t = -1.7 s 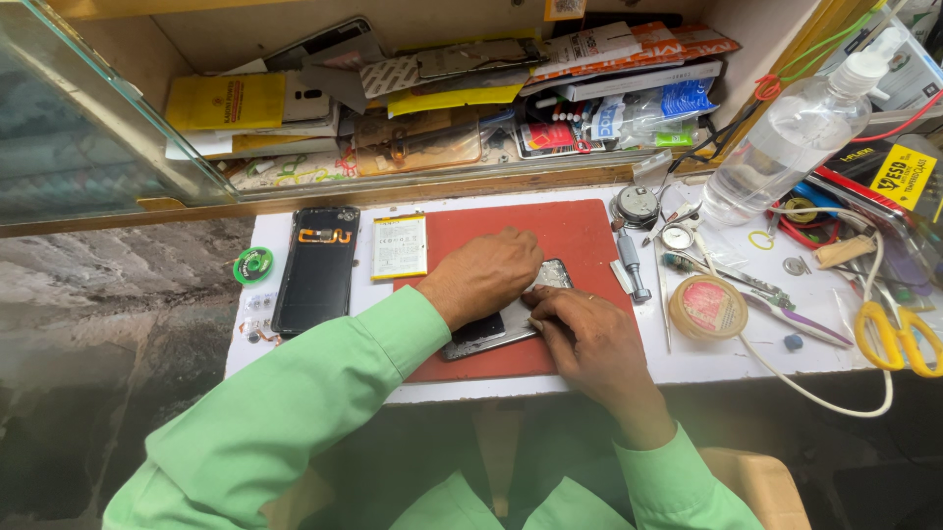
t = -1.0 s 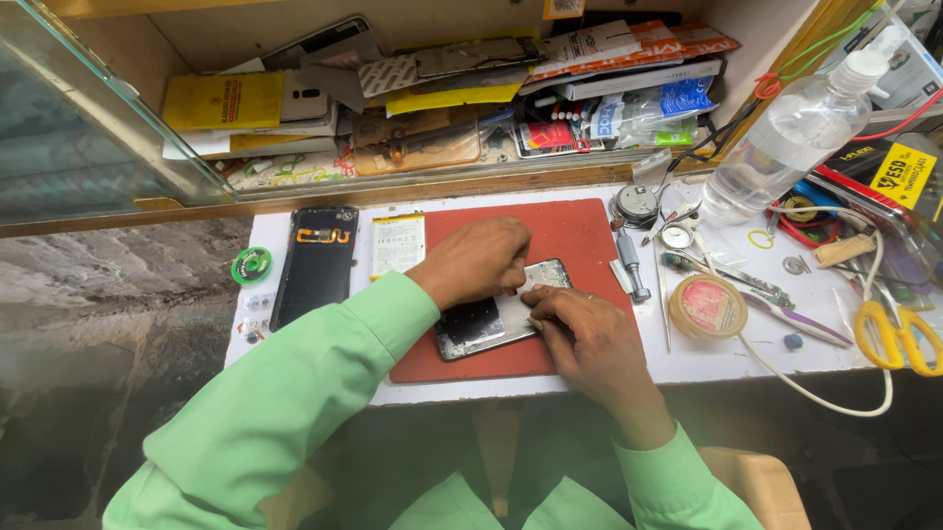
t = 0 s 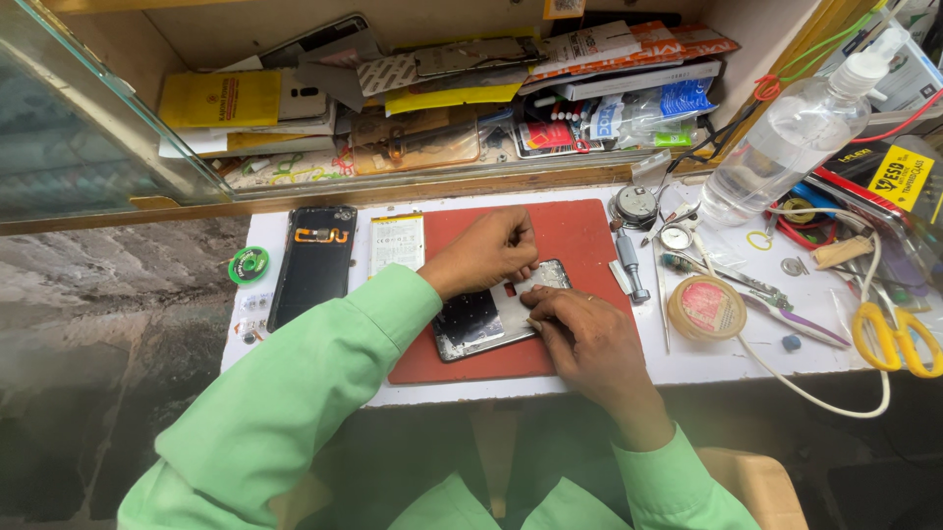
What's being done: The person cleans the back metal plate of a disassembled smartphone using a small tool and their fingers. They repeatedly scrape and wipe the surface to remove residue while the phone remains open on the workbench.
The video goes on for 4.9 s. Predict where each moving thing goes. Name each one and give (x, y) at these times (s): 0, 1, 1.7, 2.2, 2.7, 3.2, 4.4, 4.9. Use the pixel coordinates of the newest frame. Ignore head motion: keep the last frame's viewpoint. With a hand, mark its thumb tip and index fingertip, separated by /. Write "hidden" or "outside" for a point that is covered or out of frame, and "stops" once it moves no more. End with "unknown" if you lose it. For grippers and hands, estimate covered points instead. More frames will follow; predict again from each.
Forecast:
disassembled smartphone body with grey metal plate: (501, 311) (501, 311) (501, 311) (501, 311) (501, 311) (501, 320) (504, 250) (498, 260)
left hand: (536, 249)/(525, 249) (538, 237)/(524, 231) (529, 262)/(524, 260) (524, 284)/(521, 270) (529, 256)/(528, 242) (526, 275)/(513, 269) (484, 169)/(528, 181) (489, 182)/(525, 201)
right hand: (537, 322)/(539, 318) (539, 320)/(541, 318) (541, 320)/(541, 317) (538, 322)/(540, 316) (540, 322)/(540, 316) (552, 308)/(553, 298) (509, 193)/(508, 184) (503, 197)/(503, 188)

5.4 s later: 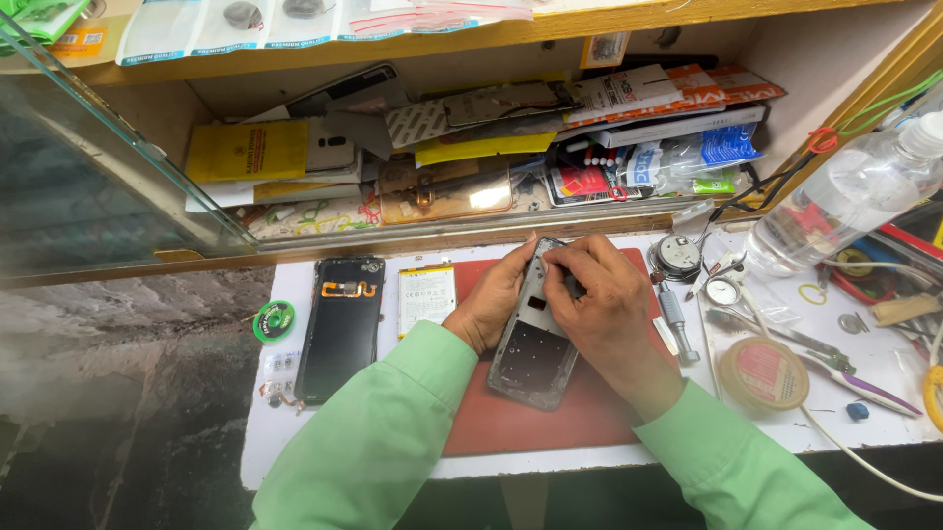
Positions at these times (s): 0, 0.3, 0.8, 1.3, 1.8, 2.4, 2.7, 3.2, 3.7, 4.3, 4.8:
disassembled smartphone body with grey metal plate: (541, 322) (540, 322) (540, 323) (540, 324) (541, 325) (543, 325) (543, 324) (547, 322) (532, 300) stops
left hand: (530, 236)/(567, 260) (529, 236)/(565, 260) (529, 237)/(565, 260) (530, 234)/(566, 260) (530, 237)/(569, 257) (529, 236)/(567, 261) (528, 233)/(568, 259) (515, 232)/(565, 240) (472, 236)/(538, 220) (467, 230)/(540, 216) (475, 236)/(540, 216)
right hand: (550, 264)/(551, 256) (547, 265)/(548, 256) (550, 264)/(551, 255) (549, 269)/(547, 257) (553, 261)/(553, 252) (548, 275)/(546, 264) (549, 265)/(549, 255) (570, 243)/(572, 234) (518, 263)/(519, 253) (535, 239)/(537, 229) (517, 249)/(518, 239)

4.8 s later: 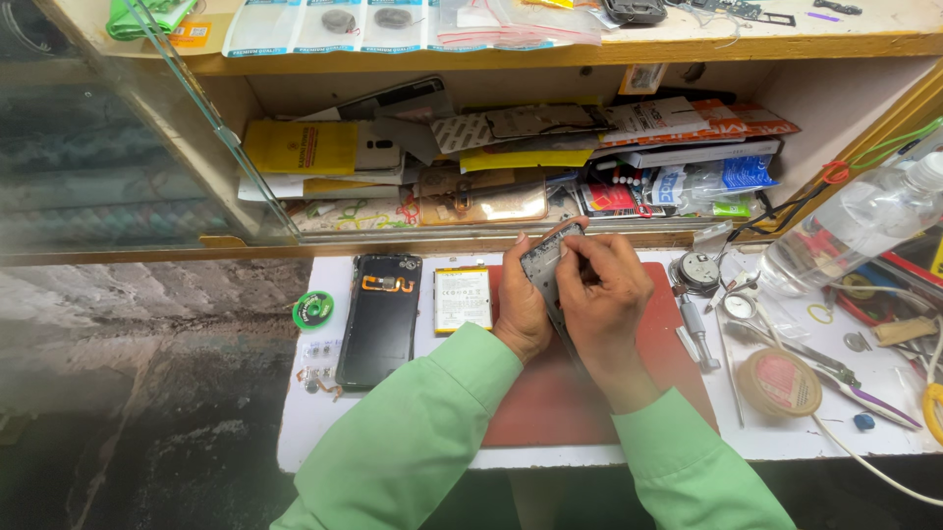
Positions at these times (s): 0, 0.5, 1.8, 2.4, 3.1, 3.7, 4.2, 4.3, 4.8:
right hand: (565, 247)/(568, 238) (539, 268)/(540, 255) (547, 262)/(548, 251) (533, 276)/(530, 263) (553, 260)/(552, 250) (575, 244)/(576, 238) (560, 254)/(561, 242) (553, 259)/(554, 246) (545, 265)/(546, 254)

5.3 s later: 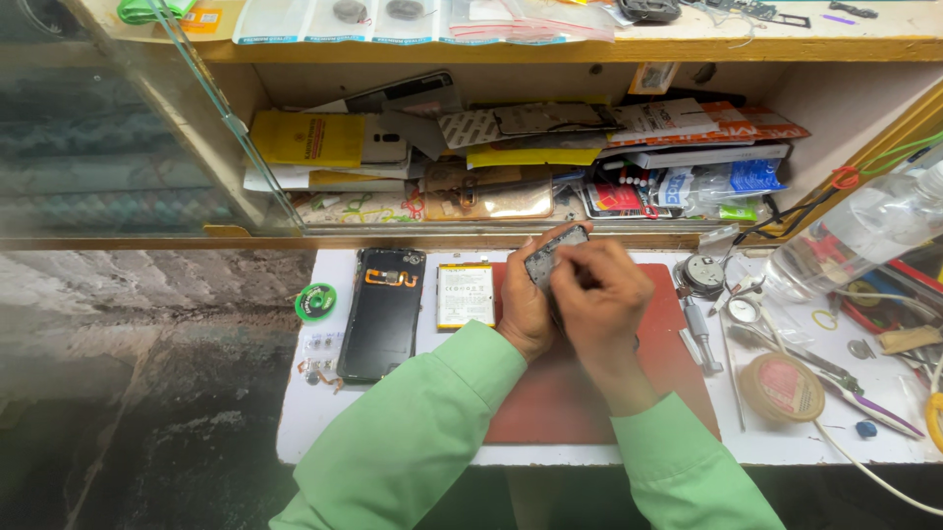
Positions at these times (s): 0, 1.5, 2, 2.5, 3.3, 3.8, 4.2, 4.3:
left hand: (528, 239)/(582, 226) (524, 237)/(580, 224) (525, 242)/(578, 227) (524, 240)/(579, 226) (523, 209)/(564, 220) (560, 234)/(554, 229) (552, 238)/(549, 233) (551, 238)/(548, 233)
right hand: (562, 256)/(563, 247) (560, 258)/(561, 249) (567, 251)/(567, 245) (561, 256)/(562, 248) (616, 263)/(621, 263) stops

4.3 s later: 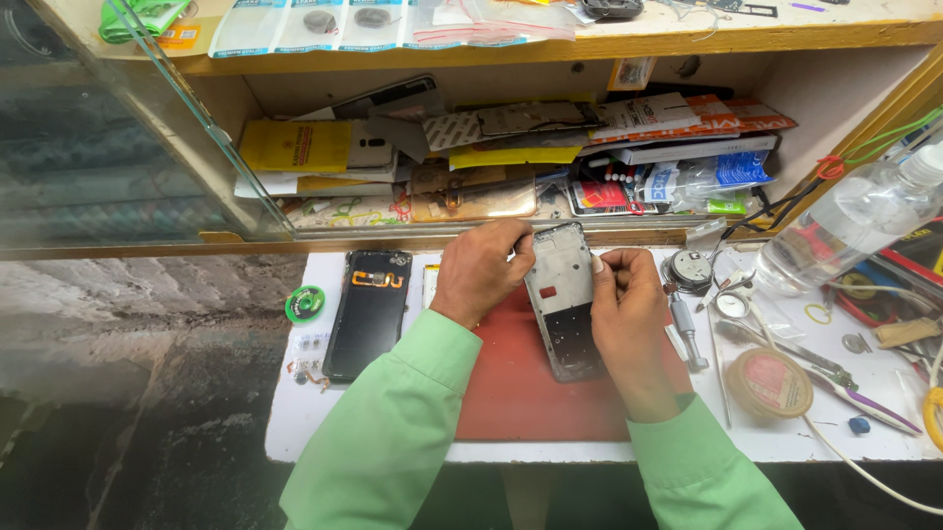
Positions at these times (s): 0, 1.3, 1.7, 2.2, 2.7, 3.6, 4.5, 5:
left hand: (530, 238)/(528, 233) (533, 237)/(524, 234) (531, 234)/(522, 231) (523, 231)/(516, 225) (507, 219)/(501, 212) (532, 233)/(524, 231) (524, 227)/(518, 227) (487, 204)/(490, 225)

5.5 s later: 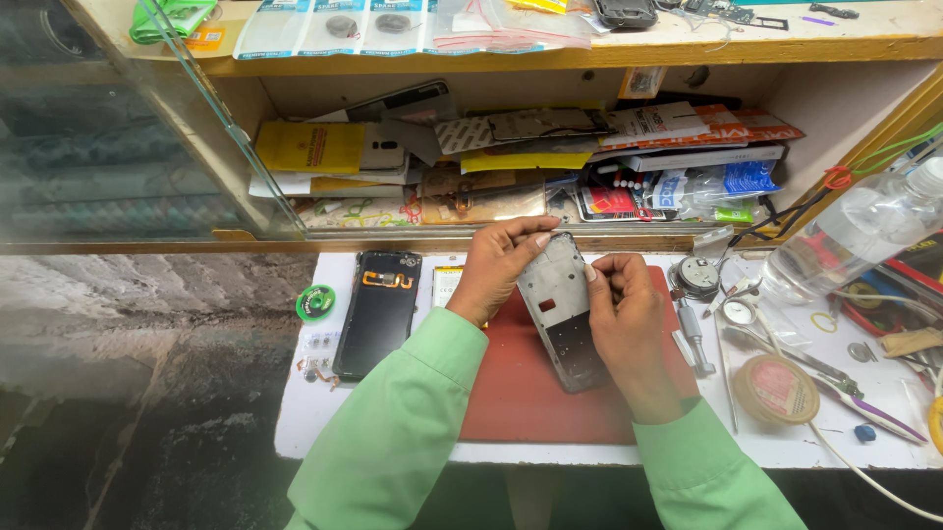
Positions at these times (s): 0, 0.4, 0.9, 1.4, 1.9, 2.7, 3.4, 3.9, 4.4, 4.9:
left hand: (543, 241)/(555, 228) (552, 238)/(554, 238) (540, 243)/(561, 235) (553, 237)/(547, 249) (564, 232)/(545, 250) (548, 240)/(557, 244) (534, 247)/(565, 234) (539, 234)/(564, 233) (544, 234)/(537, 249) (547, 221)/(537, 245)
right hand: (591, 267)/(596, 271) (581, 275)/(588, 276) (597, 266)/(604, 270) (592, 275)/(598, 273) (586, 278)/(592, 274) (585, 279)/(593, 276) (594, 270)/(602, 272) (608, 267)/(616, 269) (595, 274)/(605, 274) (593, 271)/(602, 272)

